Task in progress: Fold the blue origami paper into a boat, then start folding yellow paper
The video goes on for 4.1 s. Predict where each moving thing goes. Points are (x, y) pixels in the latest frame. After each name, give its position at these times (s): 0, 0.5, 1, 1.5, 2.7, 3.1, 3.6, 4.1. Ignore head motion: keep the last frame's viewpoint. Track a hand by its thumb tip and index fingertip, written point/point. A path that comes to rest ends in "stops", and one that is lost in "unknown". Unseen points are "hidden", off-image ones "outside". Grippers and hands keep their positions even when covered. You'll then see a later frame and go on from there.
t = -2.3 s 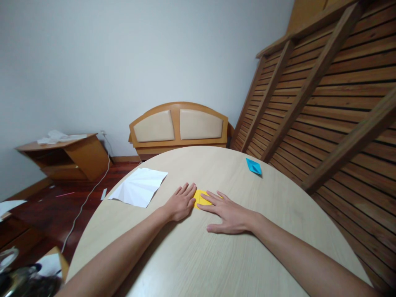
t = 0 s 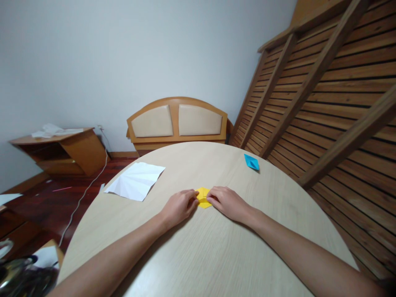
yellow origami paper: (203, 197) (200, 197) (202, 197) (205, 198) (201, 208) (202, 211) (204, 205) (205, 200)
left hand: (198, 201)/(200, 196) (194, 199)/(195, 200) (195, 205)/(203, 205) (197, 212)/(204, 205) (198, 207)/(202, 204) (201, 208)/(205, 208) (201, 210)/(205, 207) (202, 207)/(206, 203)
right hand: (208, 197)/(208, 202) (208, 200)/(203, 202) (205, 215)/(203, 205) (206, 212)/(211, 201) (202, 226)/(201, 220) (216, 213)/(205, 211) (212, 211)/(204, 209) (208, 204)/(203, 205)

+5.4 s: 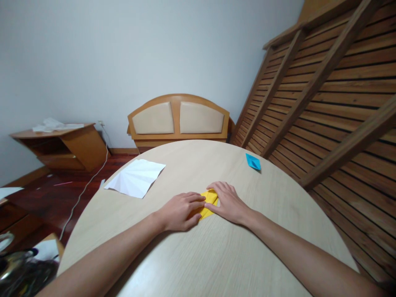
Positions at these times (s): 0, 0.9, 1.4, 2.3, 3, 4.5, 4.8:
left hand: (199, 217)/(209, 209) (206, 220)/(212, 208) (202, 218)/(212, 204) (205, 216)/(210, 205) (202, 215)/(207, 210) (199, 201)/(202, 201) (197, 200)/(198, 201)
right hand: (206, 202)/(207, 191) (216, 193)/(214, 180) (204, 212)/(206, 186) (219, 190)/(215, 184) (207, 220)/(205, 203) (213, 204)/(208, 202) (215, 199)/(214, 201)

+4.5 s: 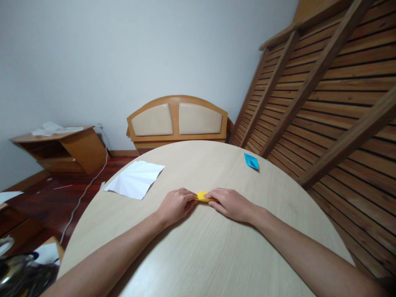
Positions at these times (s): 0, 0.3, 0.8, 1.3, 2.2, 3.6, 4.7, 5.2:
left hand: (196, 200)/(199, 200) (194, 199)/(195, 200) (194, 197)/(194, 198) (195, 196)/(194, 198) (197, 200)/(200, 190) (202, 208)/(205, 207) (201, 203)/(201, 204) (198, 201)/(197, 201)
right hand: (209, 203)/(205, 201) (211, 198)/(210, 200) (210, 204)/(207, 197) (211, 204)/(207, 198) (209, 198)/(215, 204) (211, 208)/(203, 205) (210, 200)/(213, 205) (211, 202)/(206, 203)

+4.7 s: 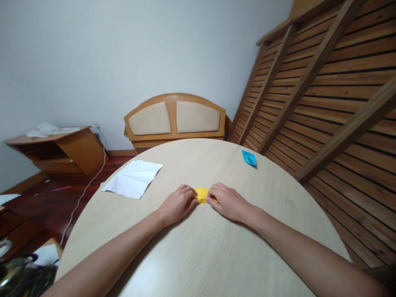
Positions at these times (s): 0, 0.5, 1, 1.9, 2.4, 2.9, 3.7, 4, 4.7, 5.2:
yellow origami paper: (202, 195) (199, 195) (201, 195) (207, 199) (207, 201) (207, 207) (201, 205) (201, 206) (201, 201) (202, 199)
left hand: (198, 200)/(198, 202) (195, 198)/(194, 199) (192, 204)/(202, 202) (199, 216)/(209, 206) (200, 216)/(206, 211) (200, 207)/(203, 205) (198, 203)/(203, 205) (190, 210)/(205, 208) (202, 218)/(206, 202) (194, 211)/(203, 206)
right hand: (207, 197)/(210, 202) (208, 199)/(203, 200) (208, 203)/(204, 205) (208, 196)/(202, 188) (209, 197)/(205, 194) (208, 197)/(210, 197) (209, 199)/(208, 198) (209, 206)/(203, 200) (208, 213)/(201, 205) (206, 207)/(200, 206)

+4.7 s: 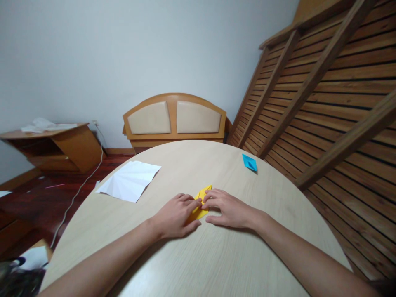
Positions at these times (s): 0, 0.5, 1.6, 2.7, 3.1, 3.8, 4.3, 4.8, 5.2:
left hand: (200, 225)/(205, 208) (192, 217)/(201, 212) (192, 221)/(199, 218) (195, 220)/(207, 211) (194, 219)/(203, 210) (198, 215)/(201, 215) (202, 216)/(200, 215) (203, 218)/(200, 216) (204, 218)/(198, 216)
right hand: (206, 221)/(200, 212) (205, 214)/(198, 212) (202, 218)/(199, 211) (203, 205)/(203, 190) (203, 218)/(203, 191) (205, 207)/(201, 194) (203, 206)/(201, 205) stops

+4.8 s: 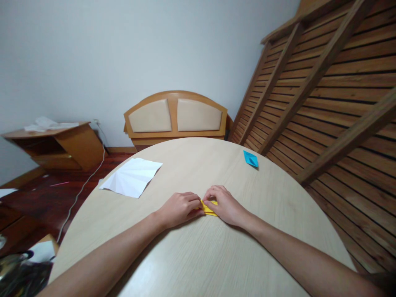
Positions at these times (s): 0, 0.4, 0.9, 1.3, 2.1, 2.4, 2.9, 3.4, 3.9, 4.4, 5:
yellow origami paper: (206, 208) (206, 208) (207, 207) (207, 207) (207, 209) (207, 209) (206, 206) (203, 204) (203, 203) (201, 204) (199, 203)
left hand: (205, 212)/(202, 211) (206, 212)/(200, 211) (205, 214)/(199, 210) (205, 213)/(199, 211) (204, 212)/(200, 210) (202, 211)/(199, 211) (202, 210)/(199, 208) (202, 208)/(198, 207) (195, 203)/(197, 205) (197, 204)/(198, 205) (195, 200)/(198, 200)

